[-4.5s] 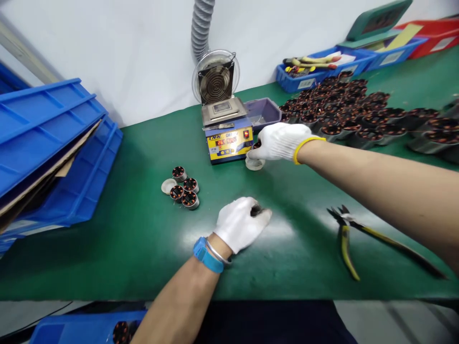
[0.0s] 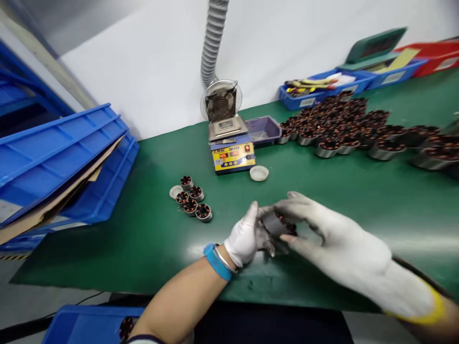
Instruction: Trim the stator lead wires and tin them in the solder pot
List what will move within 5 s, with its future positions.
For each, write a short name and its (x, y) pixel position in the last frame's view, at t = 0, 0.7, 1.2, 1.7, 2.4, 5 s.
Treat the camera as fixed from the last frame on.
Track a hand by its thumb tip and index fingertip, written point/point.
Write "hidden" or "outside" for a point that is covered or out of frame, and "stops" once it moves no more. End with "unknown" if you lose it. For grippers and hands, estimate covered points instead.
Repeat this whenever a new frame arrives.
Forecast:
copper-wound stator: (278, 225) (263, 231) (259, 215) (257, 214) (268, 221) (267, 159)
left hand: (256, 202)/(275, 212) (255, 204)/(264, 223) (239, 200)/(251, 200) (248, 203)/(264, 205) (253, 199)/(255, 205) (283, 224)/(275, 219)
right hand: (287, 223)/(279, 204) (265, 219)/(265, 218) unknown

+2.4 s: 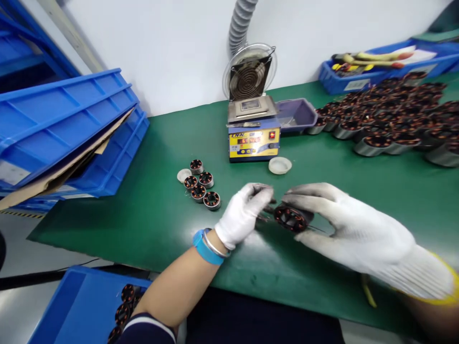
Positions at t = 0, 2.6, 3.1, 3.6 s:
copper-wound stator: (291, 218) (296, 147) hidden hidden
left hand: (279, 192)/(277, 198) (305, 223)/(293, 216) (302, 225)/(294, 215) (304, 226)/(292, 225)
right hand: (298, 222)/(284, 201) (296, 150)/(291, 148) unknown

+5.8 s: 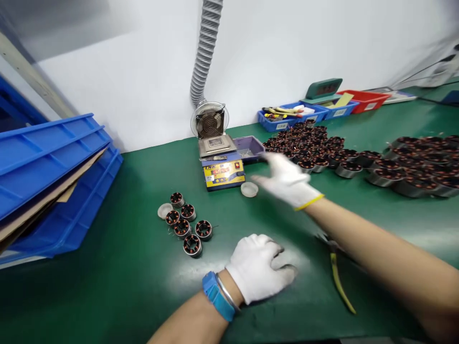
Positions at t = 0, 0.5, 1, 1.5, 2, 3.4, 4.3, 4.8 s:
copper-wound stator: hidden (284, 204) (278, 270) (299, 301) (285, 273) (290, 223) (252, 181) (236, 164)
left hand: (296, 273)/(285, 266) (255, 217)/(258, 220) (251, 216)/(267, 246) (241, 215)/(271, 244) (269, 234)/(287, 255) (269, 234)/(259, 251) (280, 244)/(275, 250) (263, 231)/(256, 223)
right hand: (253, 177)/(259, 158) (278, 204)/(275, 186) (279, 243)/(274, 246) (298, 257)/(284, 255) (315, 246)/(305, 221) (286, 223)/(285, 206) (259, 185)/(256, 173) (244, 158)/(247, 155)

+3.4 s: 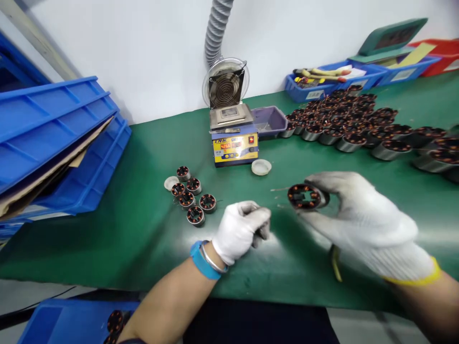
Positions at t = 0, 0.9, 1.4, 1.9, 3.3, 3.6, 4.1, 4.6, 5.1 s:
copper-wound stator: (306, 197) (270, 152) (255, 131) hidden (212, 191) stops
copper-wound stator: hidden hidden hidden hidden hidden hidden (276, 214) (275, 224) (273, 240)
left hand: (276, 210)/(262, 225) (285, 221)/(279, 226) (269, 207)/(263, 199) (253, 197)/(244, 188) (289, 243)/(282, 221) (269, 216)/(257, 197) (253, 193)/(267, 204) unknown
right hand: (296, 200)/(299, 183) (272, 160)/(271, 148) (260, 129)/(263, 127) (217, 94)/(240, 97) (228, 201)/(221, 170) (317, 134)/(344, 118) (283, 212)/(276, 184) (292, 223)/(290, 222) (285, 222)/(280, 228)

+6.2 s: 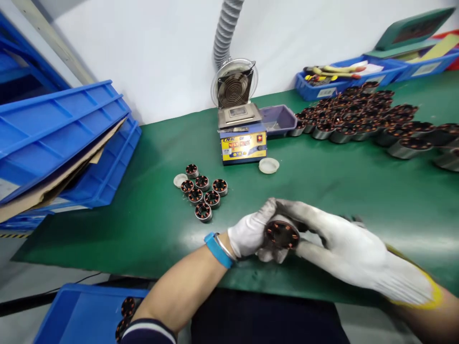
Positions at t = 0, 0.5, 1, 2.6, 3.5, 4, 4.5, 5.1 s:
copper-wound stator: (281, 234) (313, 219) (306, 212) (244, 89) (233, 85) (227, 141) (221, 191) (221, 191)
copper-wound stator: hidden hidden hidden hidden hidden hidden (297, 123) (291, 181)
purple plastic tray: (277, 119) (277, 119) (277, 119) (277, 119) (277, 119) (277, 119) (277, 119) (324, 156)
left hand: (269, 193)/(293, 231) (284, 211)/(270, 222) (247, 180)/(245, 196) (287, 213)/(281, 215) (289, 215)/(284, 214) (301, 230)/(294, 215) (274, 208)/(250, 187) (276, 197)/(270, 192)
right hand: (294, 236)/(271, 201) (312, 224)/(307, 198) (302, 218)/(303, 202) (243, 95)/(251, 89) (228, 96)/(249, 96) unknown

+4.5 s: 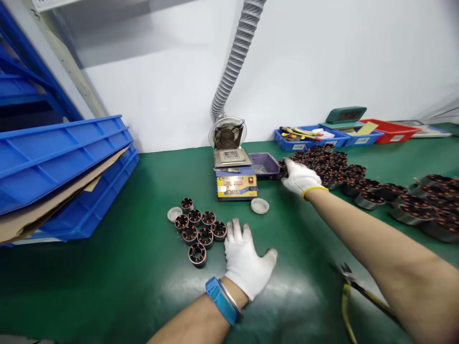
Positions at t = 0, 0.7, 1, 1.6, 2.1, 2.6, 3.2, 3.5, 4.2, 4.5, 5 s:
copper-wound stator: (285, 170) (286, 225) (288, 285) (271, 263) (270, 259) (267, 253) (265, 250) (284, 275) (287, 269) (286, 272) (295, 256)
purple plastic tray: (264, 165) (313, 206) (319, 209) (292, 189) (279, 183) stops
left hand: (272, 252)/(247, 226) (274, 241)/(267, 234) (277, 244)/(299, 273) (258, 231)/(274, 253) (254, 228)/(272, 248) (244, 224)/(268, 241) (237, 222)/(266, 240) (239, 215)/(261, 249) (284, 250)/(288, 256) (286, 247)/(291, 276) (256, 224)/(247, 241)
right hand: (276, 172)/(282, 162) (288, 227)/(285, 207) (303, 286)/(289, 250) (321, 203)/(312, 203) (289, 172)/(298, 169) (295, 277)/(285, 264) (290, 255)/(282, 252) (293, 253)/(284, 257) (323, 244)/(325, 248) (297, 277)/(269, 236) (302, 255)/(284, 237)

